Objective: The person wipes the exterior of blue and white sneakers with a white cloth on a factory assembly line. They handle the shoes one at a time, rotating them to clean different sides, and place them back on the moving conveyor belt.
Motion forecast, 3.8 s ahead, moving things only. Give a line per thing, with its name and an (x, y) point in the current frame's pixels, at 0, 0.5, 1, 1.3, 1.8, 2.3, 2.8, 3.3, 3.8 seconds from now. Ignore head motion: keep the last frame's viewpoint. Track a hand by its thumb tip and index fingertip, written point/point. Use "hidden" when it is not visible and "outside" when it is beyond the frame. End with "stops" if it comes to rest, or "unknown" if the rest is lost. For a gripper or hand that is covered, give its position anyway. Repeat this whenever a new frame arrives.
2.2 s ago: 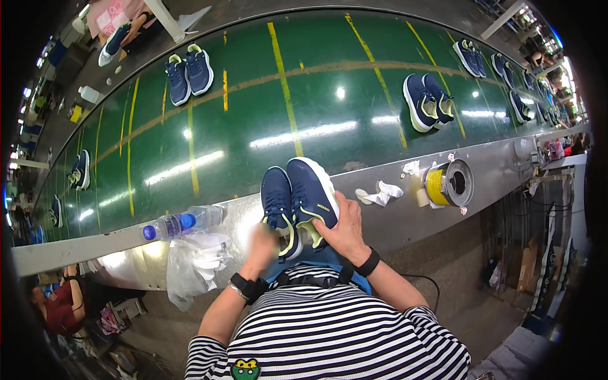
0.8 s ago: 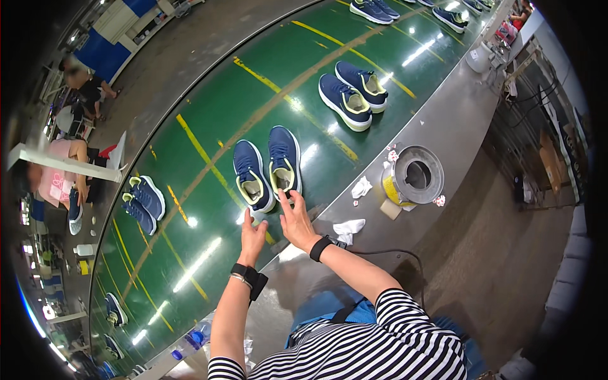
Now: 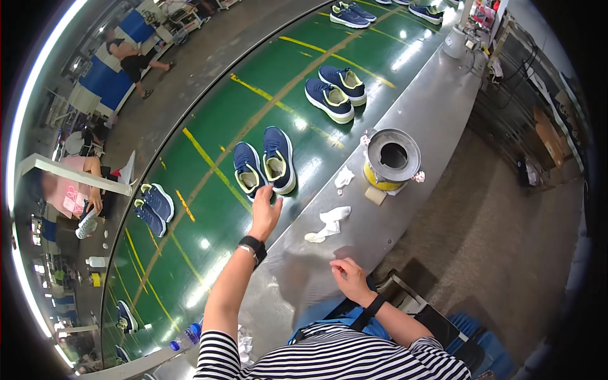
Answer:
navy sneaker with white sole: (278, 160) (281, 152) (281, 148) (280, 162) (257, 252) (253, 257) (252, 253) stops
crumpled white cloth: (333, 219) (333, 219) (333, 219) (333, 219) (349, 209) (351, 202) stops
small off-white cleaning pad: (313, 237) (313, 237) (313, 237) (313, 237) (313, 237) (314, 245) (286, 272) stops
left hand: (281, 200)/(272, 185) (282, 175)/(278, 173) (286, 175)/(277, 168) (278, 198)/(268, 187) (277, 285)/(267, 280) (276, 282)/(270, 278) (280, 279)/(277, 277) stops
right hand: (335, 271)/(333, 264) (365, 211)/(362, 205) (358, 218)/(355, 212) (360, 211)/(357, 205) (358, 211)/(354, 202) (318, 250)/(315, 241) (284, 274)/(287, 272) stops

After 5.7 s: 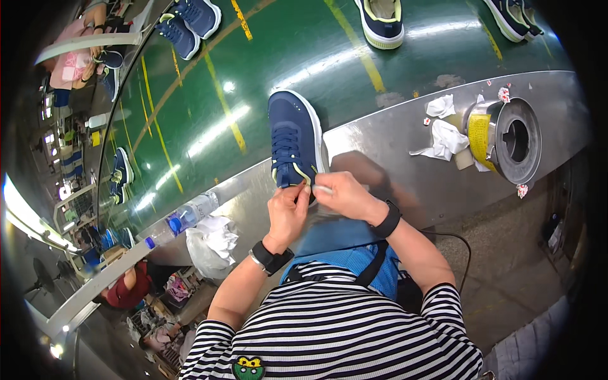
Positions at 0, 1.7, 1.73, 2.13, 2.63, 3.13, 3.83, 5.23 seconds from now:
navy sneaker with white sole: (296, 141) outside outside (438, 7) stops
navy sneaker with white sole: (506, 17) (506, 17) (506, 17) (506, 17) (506, 17) (506, 17) (490, 47) (479, 91)
small off-white cleaning pad: (321, 190) (377, 199) (379, 196) (399, 167) (395, 198) (548, 65) hidden (561, 112)
left hand: (306, 188)/(304, 182) (470, 51)/(475, 29) (473, 41)/(479, 29) (440, 54)/(447, 24) (325, 222)/(319, 207) (426, 103)/(439, 72) unknown
right hand: (315, 191)/(322, 193) (377, 201)/(378, 184) (377, 201)/(379, 185) (400, 172)/(401, 157) (395, 206)/(391, 197) (549, 69)/(549, 66) unknown

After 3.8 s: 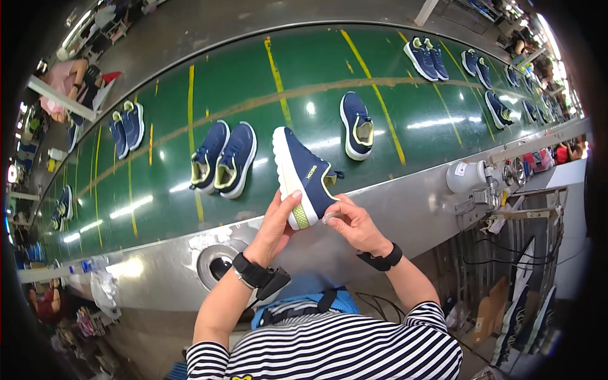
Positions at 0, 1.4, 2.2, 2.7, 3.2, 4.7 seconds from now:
navy sneaker with white sole: (304, 179) (292, 216) (289, 226) (285, 222) (286, 225) (277, 206)
small off-white cleaning pad: (328, 219) (327, 237) (323, 226) (314, 235) (313, 257) (323, 259)
left hand: (296, 191)/(302, 185) (302, 243)/(275, 226) (285, 249)/(281, 233) (287, 253)/(273, 234) (277, 256)/(268, 237) (249, 242)/(254, 223)
right hand: (328, 222)/(325, 217) (316, 233)/(323, 238) (323, 222)/(321, 229) (304, 231)/(310, 237) (308, 259)/(318, 256) (320, 256)/(326, 258)

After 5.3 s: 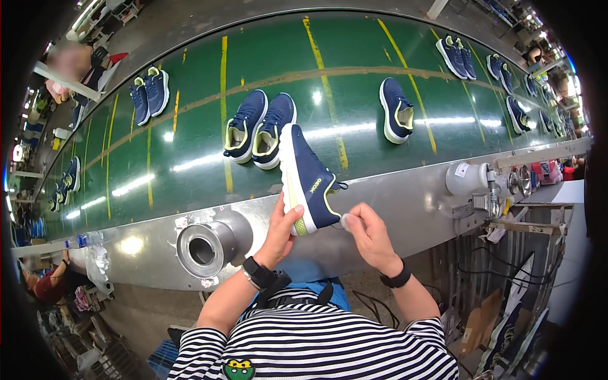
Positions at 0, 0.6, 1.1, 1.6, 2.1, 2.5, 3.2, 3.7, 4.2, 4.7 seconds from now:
navy sneaker with white sole: (308, 180) (301, 195) (298, 201) (296, 215) (319, 243) (328, 241) (329, 245) (322, 245) (326, 233) (330, 266)
small off-white cleaning pad: (347, 221) (331, 231) (329, 250) (322, 259) (344, 262) (353, 256) (356, 268) (358, 247) (361, 223) (353, 262)
left hand: (300, 208)/(296, 189) (299, 222)/(291, 200) (292, 228)/(287, 206) (291, 242)/(288, 219) (310, 254)/(310, 250) (330, 250)/(319, 251) (328, 255)/(316, 255) (324, 257)/(309, 255) (316, 245)/(321, 243) (316, 257)/(323, 264)
right hand: (343, 223)/(346, 227) (322, 223)/(331, 226) (324, 246)/(332, 250) (315, 250)/(323, 257) (344, 258)/(351, 261) (352, 256)/(358, 256) (354, 269)/(359, 268) (340, 260)/(349, 260) (362, 222)/(364, 223) (354, 263)/(359, 259)

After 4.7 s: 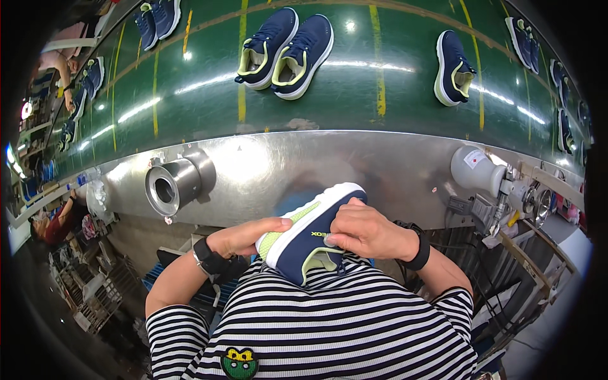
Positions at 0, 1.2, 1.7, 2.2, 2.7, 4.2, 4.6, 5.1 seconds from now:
navy sneaker with white sole: (309, 233) (305, 239) (302, 237) (298, 237) (289, 235) (365, 115) (423, 79) (462, 65)
small off-white cleaning pad: (331, 241) hidden hidden hidden hidden (411, 196) (391, 208) (381, 225)
left hand: (292, 222)/(304, 226) (296, 228)/(304, 236) (293, 227)/(303, 234) (291, 229)/(298, 234) (282, 227)/(292, 231) (337, 136)/(341, 119) (392, 74)/(409, 80) (438, 95)/(433, 90)
right hand: (330, 243)/(338, 239) (316, 252)/(327, 249) (326, 256)/(339, 252) (312, 253)/(328, 247) (319, 255)/(335, 248) (416, 190)/(408, 191) (395, 206)/(390, 208) (382, 223)/(378, 222)

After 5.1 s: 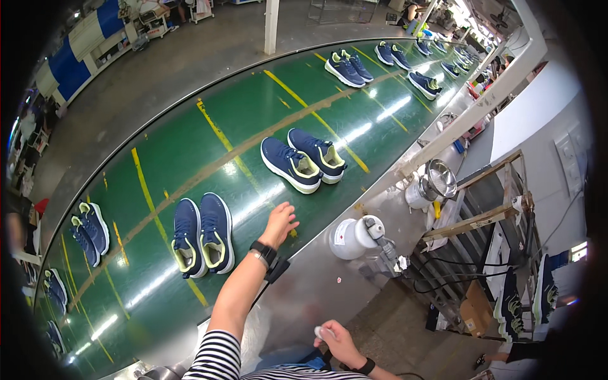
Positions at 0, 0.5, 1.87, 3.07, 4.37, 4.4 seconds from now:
navy sneaker with white sole: (290, 165) (290, 165) (203, 368) outside outside outside
navy sneaker with white sole: (317, 155) (317, 155) (218, 335) outside stops
small off-white cleaning pad: (321, 332) (316, 332) (285, 345) (309, 373) outside outside
left hand: (292, 206)/(289, 202) (290, 286)/(291, 291) (253, 369)/(239, 367) outside outside outside
right hand: (320, 331)/(319, 332) (313, 332)/(312, 333) (282, 344)/(282, 345) (303, 379)/(303, 374) outside outside

